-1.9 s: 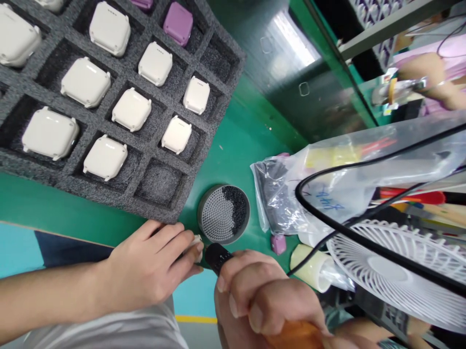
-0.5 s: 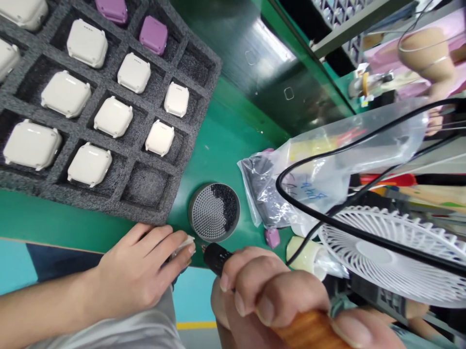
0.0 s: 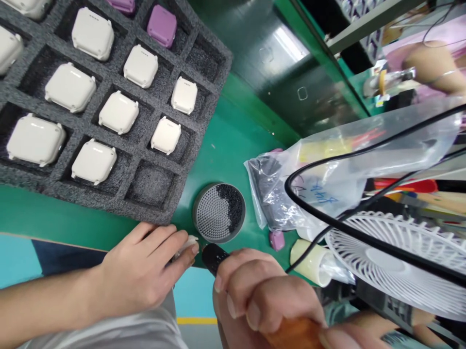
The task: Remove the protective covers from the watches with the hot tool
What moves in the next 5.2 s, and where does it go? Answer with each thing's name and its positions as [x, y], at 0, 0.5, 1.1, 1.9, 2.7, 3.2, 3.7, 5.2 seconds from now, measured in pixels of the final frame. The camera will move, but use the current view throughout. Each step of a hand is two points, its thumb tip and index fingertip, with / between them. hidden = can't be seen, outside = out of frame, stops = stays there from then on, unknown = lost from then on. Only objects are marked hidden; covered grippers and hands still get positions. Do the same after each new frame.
orange electric screwdriver: [295, 334] [306, 348] [335, 333] [315, 341] [295, 335] outside outside outside
white smartwatch body: [186, 246] [185, 247] [185, 244] [186, 246] [187, 247] [186, 245] [153, 180] [154, 185]
white smartwatch body: [94, 161] [94, 161] [94, 161] [94, 161] [94, 161] [94, 161] [94, 161] [177, 244]
left hand: [183, 263]/[196, 246] [181, 261]/[196, 245] [176, 261]/[199, 248] [181, 268]/[196, 251] [183, 266]/[195, 250] [185, 267]/[193, 249] [162, 201]/[154, 185] [173, 255]/[193, 247]
right hand: [300, 329]/[256, 326] outside/[289, 323] outside/[348, 311] [340, 347]/[284, 339] outside/[258, 335] outside/[324, 337] outside outside/[381, 309]

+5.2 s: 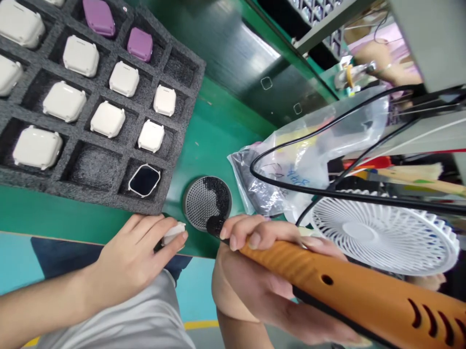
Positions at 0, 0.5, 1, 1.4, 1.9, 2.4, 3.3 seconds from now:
orange electric screwdriver: [328, 286] [303, 306] [277, 291] [250, 283] [314, 289] [306, 269] [286, 291]
left hand: [168, 244]/[185, 235] [180, 250]/[189, 237] [179, 249]/[188, 236] [179, 246]/[186, 236] [180, 247]/[184, 236] [184, 256]/[183, 237] [179, 250]/[189, 236]
right hand: [414, 340]/[308, 245] [343, 348]/[327, 302] [273, 293]/[227, 272] [284, 310]/[225, 292] [356, 316]/[316, 269] [387, 314]/[300, 237] [305, 317]/[290, 278]

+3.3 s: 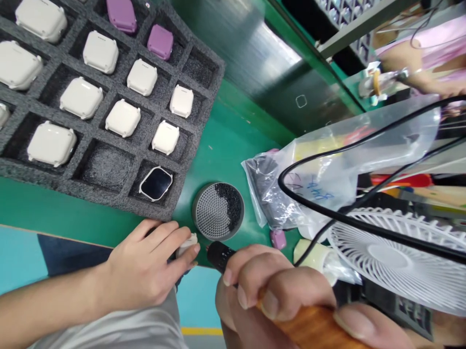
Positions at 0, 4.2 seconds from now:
left hand: [186, 259]/[198, 245] [188, 248]/[200, 239]

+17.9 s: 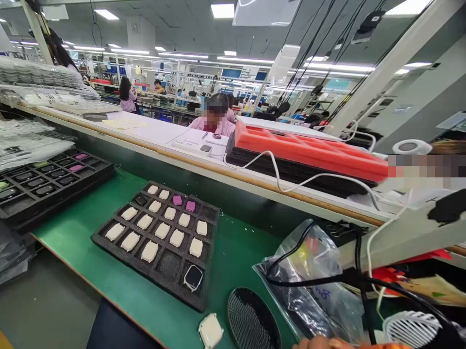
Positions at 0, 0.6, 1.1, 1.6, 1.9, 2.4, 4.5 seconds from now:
orange electric screwdriver: hidden hidden outside [305, 338] [294, 333] [293, 336] hidden
white smartwatch body: [210, 331] [210, 331] [210, 331] [212, 338] [215, 340] [217, 344] outside

